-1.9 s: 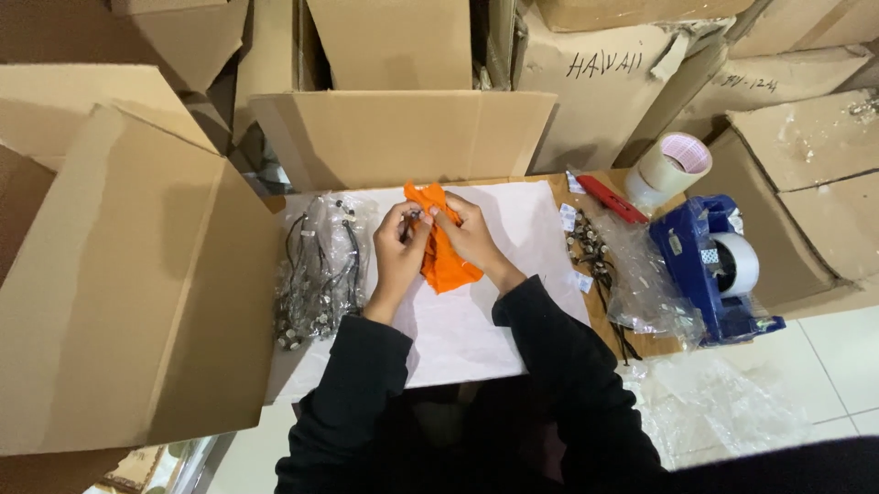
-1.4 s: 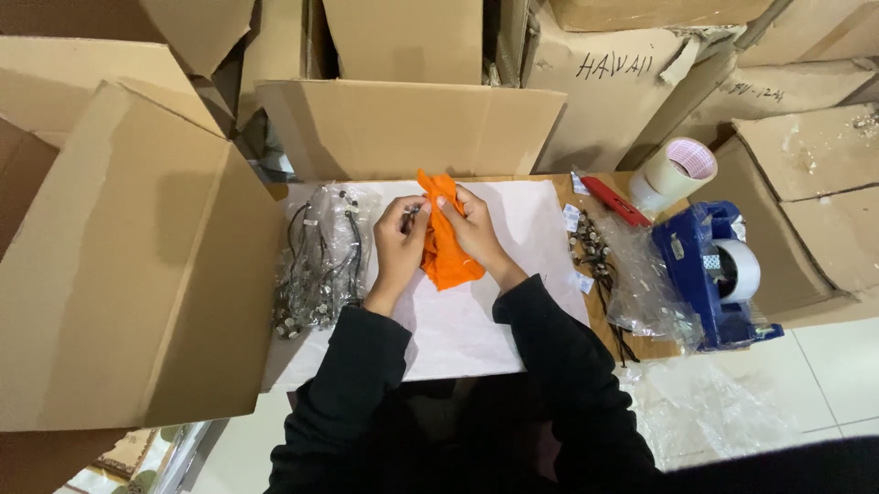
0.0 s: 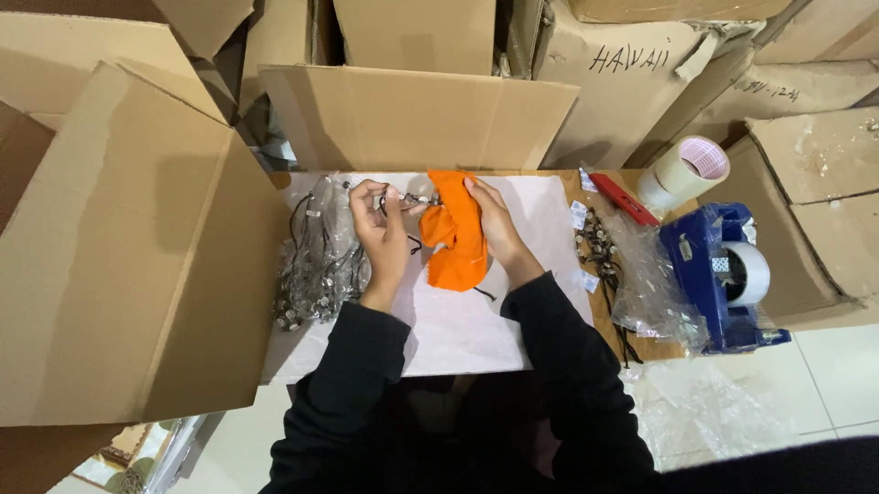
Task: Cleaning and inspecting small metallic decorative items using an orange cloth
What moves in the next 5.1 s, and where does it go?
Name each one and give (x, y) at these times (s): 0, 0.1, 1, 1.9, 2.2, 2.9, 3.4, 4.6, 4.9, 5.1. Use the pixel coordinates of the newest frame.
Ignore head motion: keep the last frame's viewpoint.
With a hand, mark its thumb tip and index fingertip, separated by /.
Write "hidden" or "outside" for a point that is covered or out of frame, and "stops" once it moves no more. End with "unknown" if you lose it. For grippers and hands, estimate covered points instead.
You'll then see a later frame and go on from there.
orange cloth: (456, 231) (457, 228) (440, 236) (451, 244) (449, 239) (447, 244) (476, 217) (481, 197) (452, 210) (449, 212)
black cord necklace with metal beads: (407, 202) (407, 202) (391, 204) (412, 209) (409, 210) (407, 206) (416, 209) (421, 215) (411, 217) (409, 216)
left hand: (388, 192)/(381, 184) (388, 192)/(381, 185) (393, 190)/(384, 184) (431, 200)/(421, 194) (423, 197)/(422, 195) (418, 194)/(419, 191) (415, 197)/(416, 195) (413, 199)/(412, 193) stops
right hand: (458, 172)/(462, 173) (457, 172)/(461, 170) (434, 212)/(423, 197) (441, 205)/(450, 218) (446, 199)/(444, 200) (437, 201)/(440, 221) (516, 160)/(511, 152) (499, 190)/(492, 187) (432, 204)/(430, 201) (424, 213)/(425, 214)

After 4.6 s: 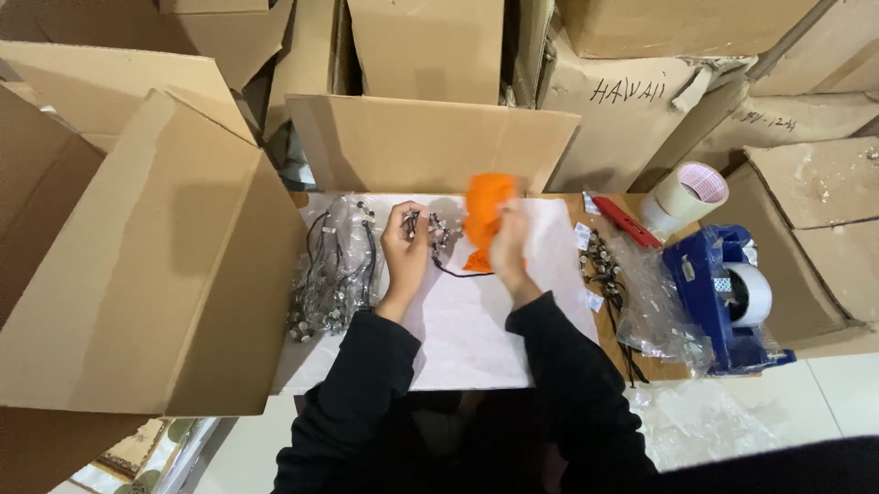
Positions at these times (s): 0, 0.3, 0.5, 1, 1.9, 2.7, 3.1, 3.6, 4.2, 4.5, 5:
orange cloth: (488, 217) (460, 227) (457, 229) (464, 229) (482, 220) (492, 240) (493, 238) (495, 239) (488, 225) (493, 239) (491, 241)
black cord necklace with metal beads: (431, 231) (422, 233) (420, 232) (424, 231) (448, 239) (439, 240) (437, 238) (430, 229) (440, 240) (434, 235) (428, 228)
left hand: (424, 216)/(423, 210) (424, 212)/(423, 210) (421, 213)/(420, 209) (430, 217)/(428, 209) (452, 225)/(449, 223) (441, 219)/(442, 211) (439, 221)/(442, 212) (452, 221)/(441, 210) (446, 224)/(450, 217) (447, 224)/(450, 219) (438, 216)/(445, 209)
right hand: (505, 210)/(498, 208) (441, 222)/(440, 218) (434, 229)/(435, 230) (453, 227)/(450, 230) (490, 192)/(485, 210) (452, 218)/(453, 235) (450, 214)/(451, 230) (451, 217)/(443, 226) (509, 191)/(500, 184) (448, 222)/(437, 220) (446, 232)/(433, 221)

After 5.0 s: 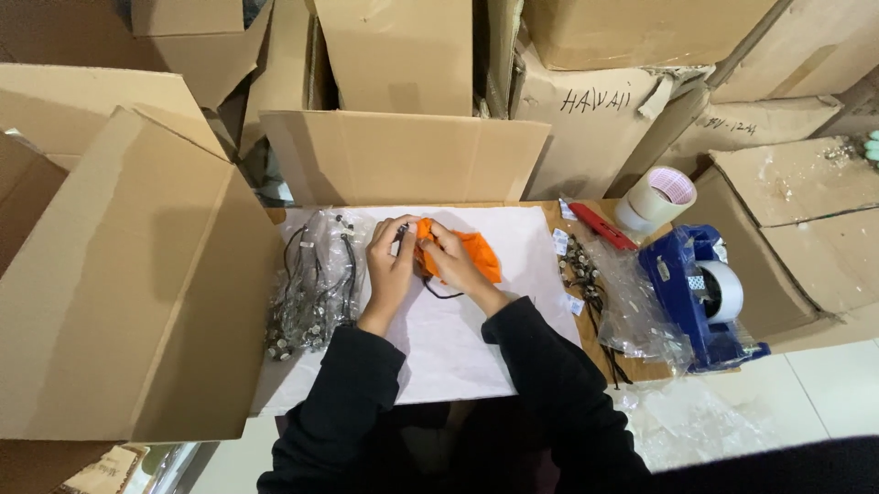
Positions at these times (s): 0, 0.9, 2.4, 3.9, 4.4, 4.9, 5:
orange cloth: (468, 250) (440, 264) (435, 258) (439, 264) (441, 266) (441, 261) (441, 259)
left hand: (413, 225)/(420, 219) (417, 225)/(407, 211) (403, 231)/(381, 199) stops
right hand: (423, 242)/(410, 232) (422, 226)/(423, 244) (420, 243)/(409, 236) (428, 240)/(416, 227) (428, 241)/(416, 231) (437, 230)/(426, 230) (436, 228)/(424, 228)

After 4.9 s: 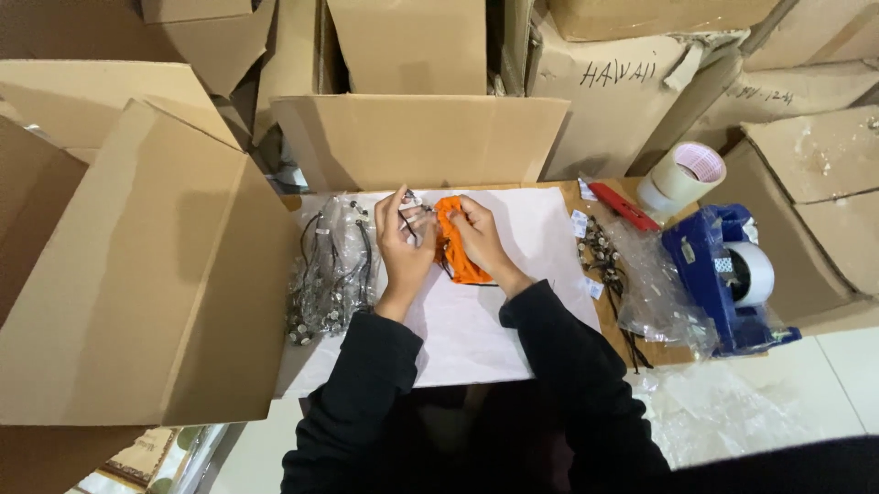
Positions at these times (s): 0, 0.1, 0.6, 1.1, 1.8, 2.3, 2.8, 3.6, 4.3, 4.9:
orange cloth: (457, 244) (457, 242) (459, 240) (465, 229) (451, 252) (451, 253) (449, 256) (455, 245) (458, 246) (472, 260)
black cord necklace with metal beads: (416, 218) (415, 217) (410, 217) (408, 217) (397, 217) (391, 215) (386, 212) (413, 219) (407, 209) (416, 213)
left hand: (428, 220)/(399, 187) (430, 222)/(399, 186) (416, 213)/(387, 194) (413, 212)/(386, 198) (410, 212)/(384, 198) (415, 213)/(378, 195) (403, 209)/(362, 189) (439, 220)/(430, 205) (429, 215)/(428, 210) (426, 215)/(423, 212)
right hand: (453, 213)/(442, 213) (452, 211)/(440, 211) (455, 207)/(445, 201) (473, 193)/(467, 184) (432, 233)/(422, 221) (430, 231)/(425, 249) (430, 235)/(422, 243) (444, 218)/(425, 210) (446, 221)/(428, 208) (458, 230)/(452, 244)

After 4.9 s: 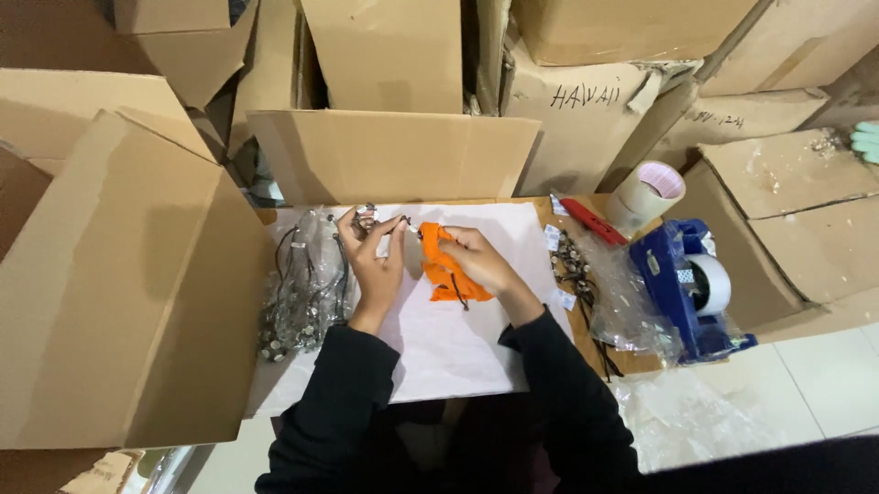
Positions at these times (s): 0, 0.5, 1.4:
black cord necklace with metal beads: (391, 224) (420, 234) (414, 232)
left hand: (402, 225)/(399, 223) (428, 246)/(431, 237) (423, 241)/(429, 235)
right hand: (432, 239)/(426, 253) (441, 242)/(435, 251) (440, 246)/(437, 234)

